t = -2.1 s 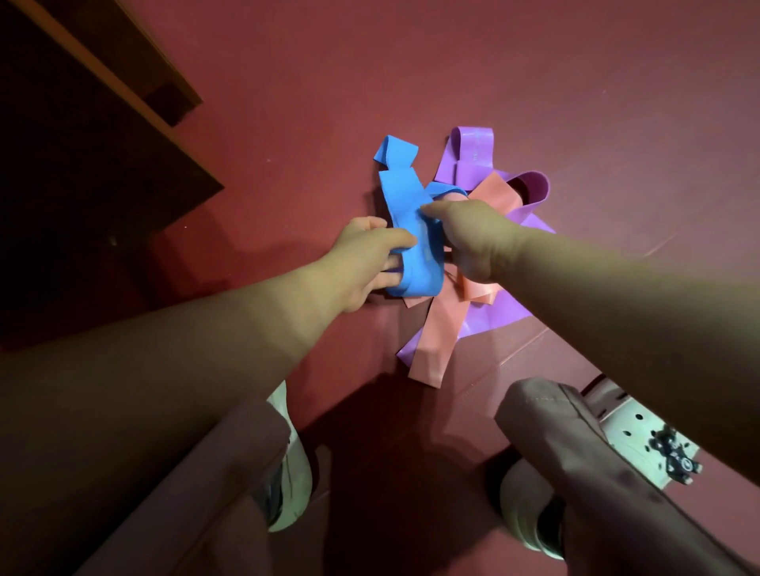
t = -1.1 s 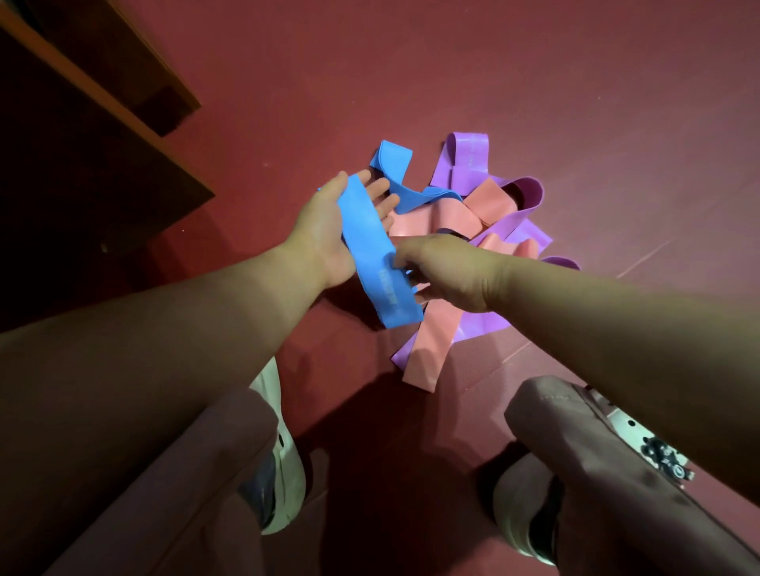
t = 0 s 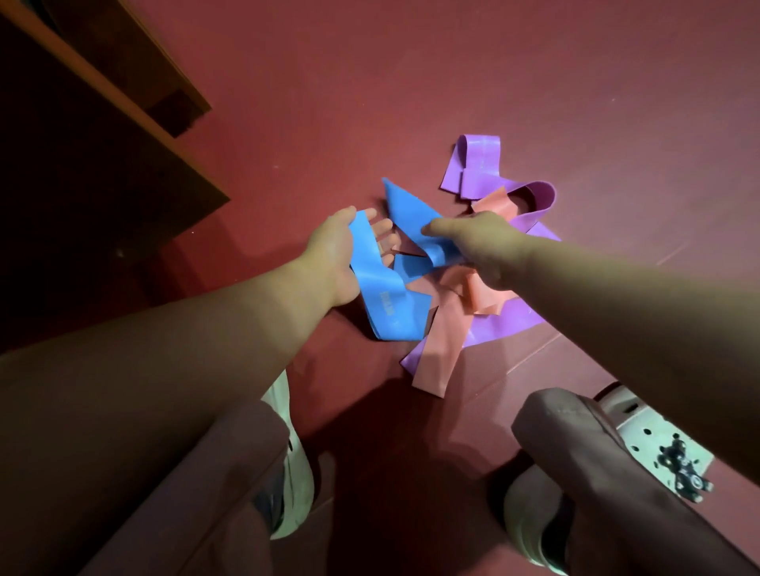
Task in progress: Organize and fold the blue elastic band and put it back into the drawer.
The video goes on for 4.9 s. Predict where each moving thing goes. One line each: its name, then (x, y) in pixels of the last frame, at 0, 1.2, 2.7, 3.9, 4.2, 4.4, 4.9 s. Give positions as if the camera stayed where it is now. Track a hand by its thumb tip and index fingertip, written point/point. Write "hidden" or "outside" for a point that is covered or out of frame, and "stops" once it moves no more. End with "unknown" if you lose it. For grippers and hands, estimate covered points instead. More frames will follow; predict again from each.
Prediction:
blue elastic bands: (386, 283) (377, 265) (355, 269) (341, 286) (347, 286) (352, 283) (356, 274)
left hand: (355, 211)/(382, 212) (336, 195)/(377, 210) (317, 183)/(343, 185) (306, 218)/(323, 214) (318, 216)/(338, 215) (332, 208)/(352, 212) (330, 196)/(353, 202)
right hand: (418, 232)/(430, 238) (406, 265)/(374, 237) (423, 309)/(403, 285) (415, 274)/(421, 285) (422, 268)/(434, 243) (417, 274)/(417, 257) (369, 247)/(356, 241)

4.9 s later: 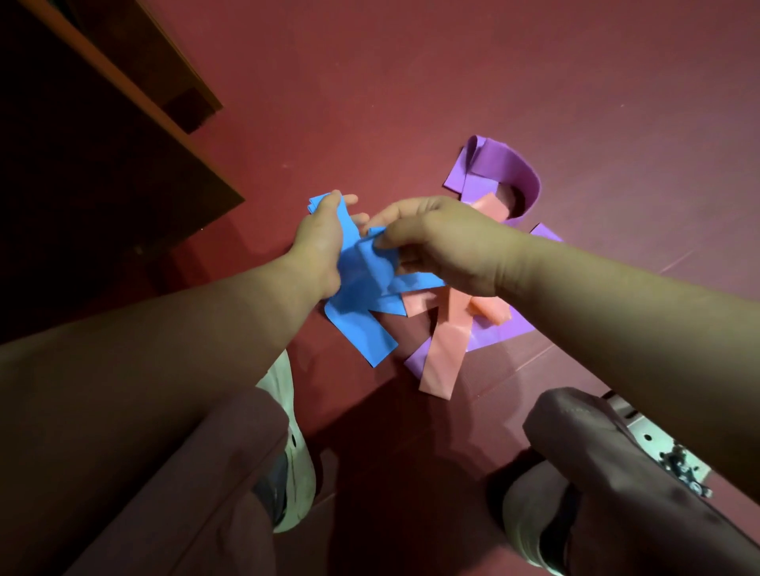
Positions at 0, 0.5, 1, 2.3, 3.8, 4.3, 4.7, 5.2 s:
blue elastic bands: (363, 273) (362, 271) (363, 271) (402, 272) (370, 275) (380, 274) (405, 253) outside
left hand: (339, 196)/(361, 202) (347, 189)/(370, 196) (352, 190)/(376, 196) (402, 199)/(433, 227) (349, 186)/(386, 209) (386, 175)/(405, 207) (429, 137)/(450, 172) unknown
right hand: (377, 247)/(364, 241) (420, 225)/(415, 216) (434, 223)/(424, 214) (394, 219)/(435, 223) (425, 315)/(403, 283) (477, 315)/(475, 310) (462, 263)/(446, 257) (610, 31)/outside

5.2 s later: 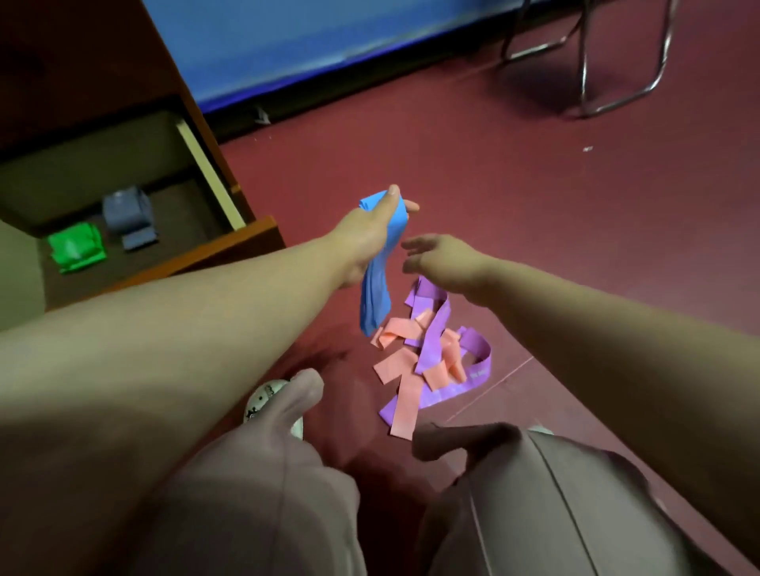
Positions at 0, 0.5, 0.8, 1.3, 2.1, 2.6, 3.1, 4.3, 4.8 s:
blue elastic bands: (379, 259) (376, 247) (380, 270) (369, 219) (386, 224) (391, 225) (382, 221) (361, 206) (372, 212)
left hand: (396, 187)/(420, 215) (385, 84)/(443, 126) (356, 141)/(405, 164) (338, 128)/(364, 117) (364, 130)/(381, 133) (363, 113)/(378, 126) (376, 120)/(378, 114) (337, 84)/(347, 78) (308, 134)/(308, 145)
right hand: (406, 268)/(400, 249) (398, 178)/(375, 179) (364, 207)/(361, 219) (381, 165)/(369, 167) (391, 158)/(400, 188) (385, 144)/(379, 170) (380, 147)/(376, 176) (348, 188)/(355, 211) (364, 182)/(363, 205)

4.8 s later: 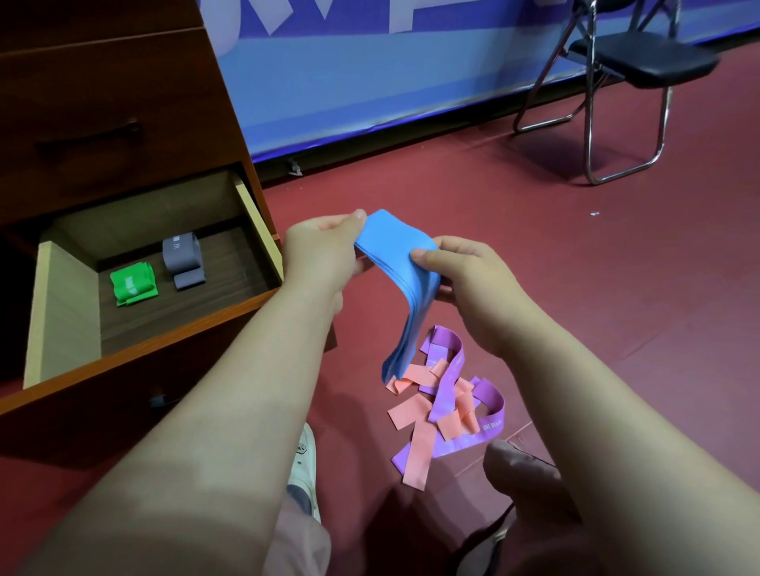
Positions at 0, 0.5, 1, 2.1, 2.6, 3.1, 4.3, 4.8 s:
blue elastic bands: (413, 279) (440, 293) (440, 302) (431, 285) (424, 287) (433, 291) (421, 273) (408, 277)
left hand: (363, 212)/(363, 221) (419, 226)/(426, 231) (416, 242)/(424, 239) (420, 242)/(414, 230) (418, 246)/(414, 229) (419, 237)/(422, 235) (409, 216)/(418, 211) (396, 209)/(400, 197)
right hand: (412, 258)/(407, 274) (444, 243)/(438, 254) (453, 258)/(442, 253) (439, 242)/(429, 245) (438, 245)/(429, 247) (441, 241)/(430, 247) (421, 268)/(409, 257) (410, 266)/(400, 272)

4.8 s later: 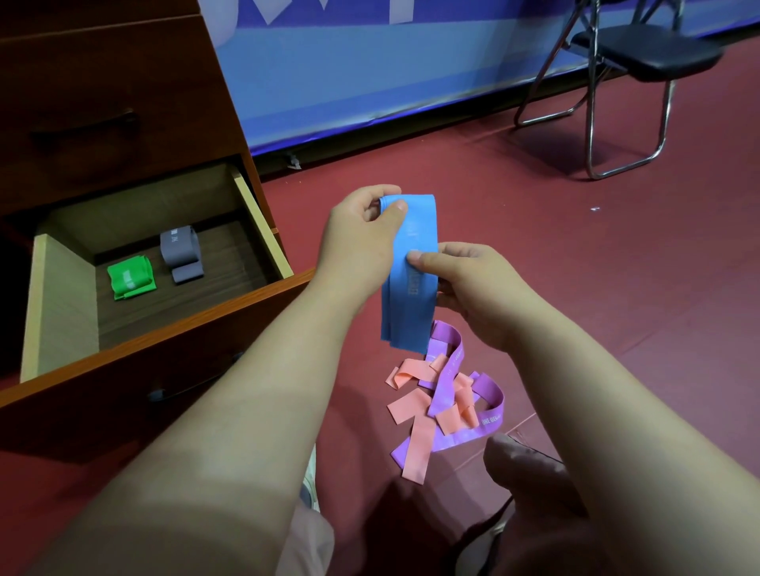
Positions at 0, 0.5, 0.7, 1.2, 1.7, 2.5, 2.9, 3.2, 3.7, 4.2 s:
blue elastic bands: (410, 271) (410, 277) (423, 275) (429, 277) (431, 284) (429, 285) (430, 272) (429, 280) (436, 269) (422, 273)
left hand: (398, 202)/(402, 189) (404, 197)/(399, 210) (408, 223)/(412, 239) (415, 245)/(415, 230) (410, 251)/(424, 240) (422, 242)/(428, 225) (418, 250)/(426, 227) (421, 239)/(428, 236) (442, 241)/(435, 243) (426, 229)/(424, 219)
right hand: (411, 259)/(402, 265) (419, 243)/(405, 258) (431, 239)/(421, 249) (431, 241)/(425, 261) (435, 247)/(434, 269) (444, 247)/(436, 228) (443, 260)/(437, 232) (439, 250)/(432, 240) (452, 227)/(441, 227) (438, 237)/(432, 233)

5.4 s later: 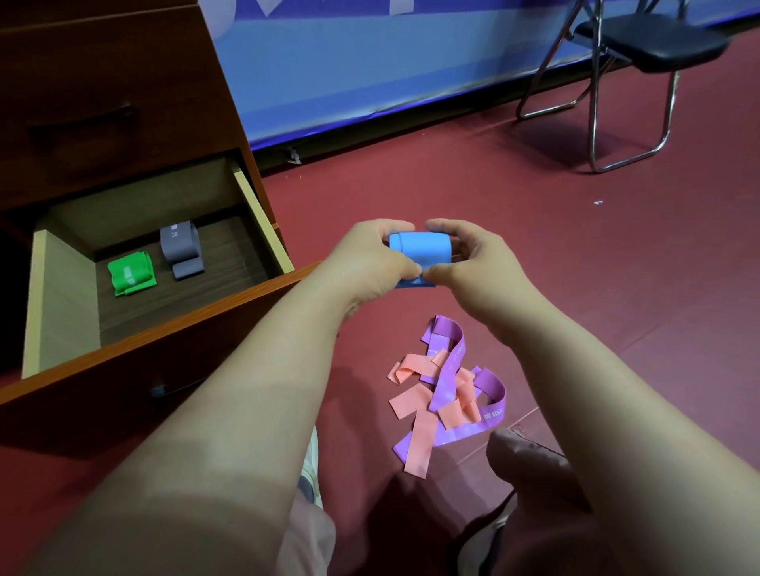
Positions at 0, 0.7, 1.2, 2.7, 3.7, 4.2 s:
blue elastic bands: (420, 255) (425, 254) (427, 259) (403, 256) (242, 268) (191, 264)
left hand: (417, 270)/(413, 228) (420, 260)/(425, 246) (427, 249)/(431, 252) (389, 243)/(406, 247) (217, 243)/(241, 252) (164, 245)/(182, 256)
right hand: (430, 272)/(426, 224) (433, 258)/(424, 236) (435, 252)/(423, 250) (409, 238)/(392, 234) (250, 256)/(235, 240) (190, 251)/(210, 284)

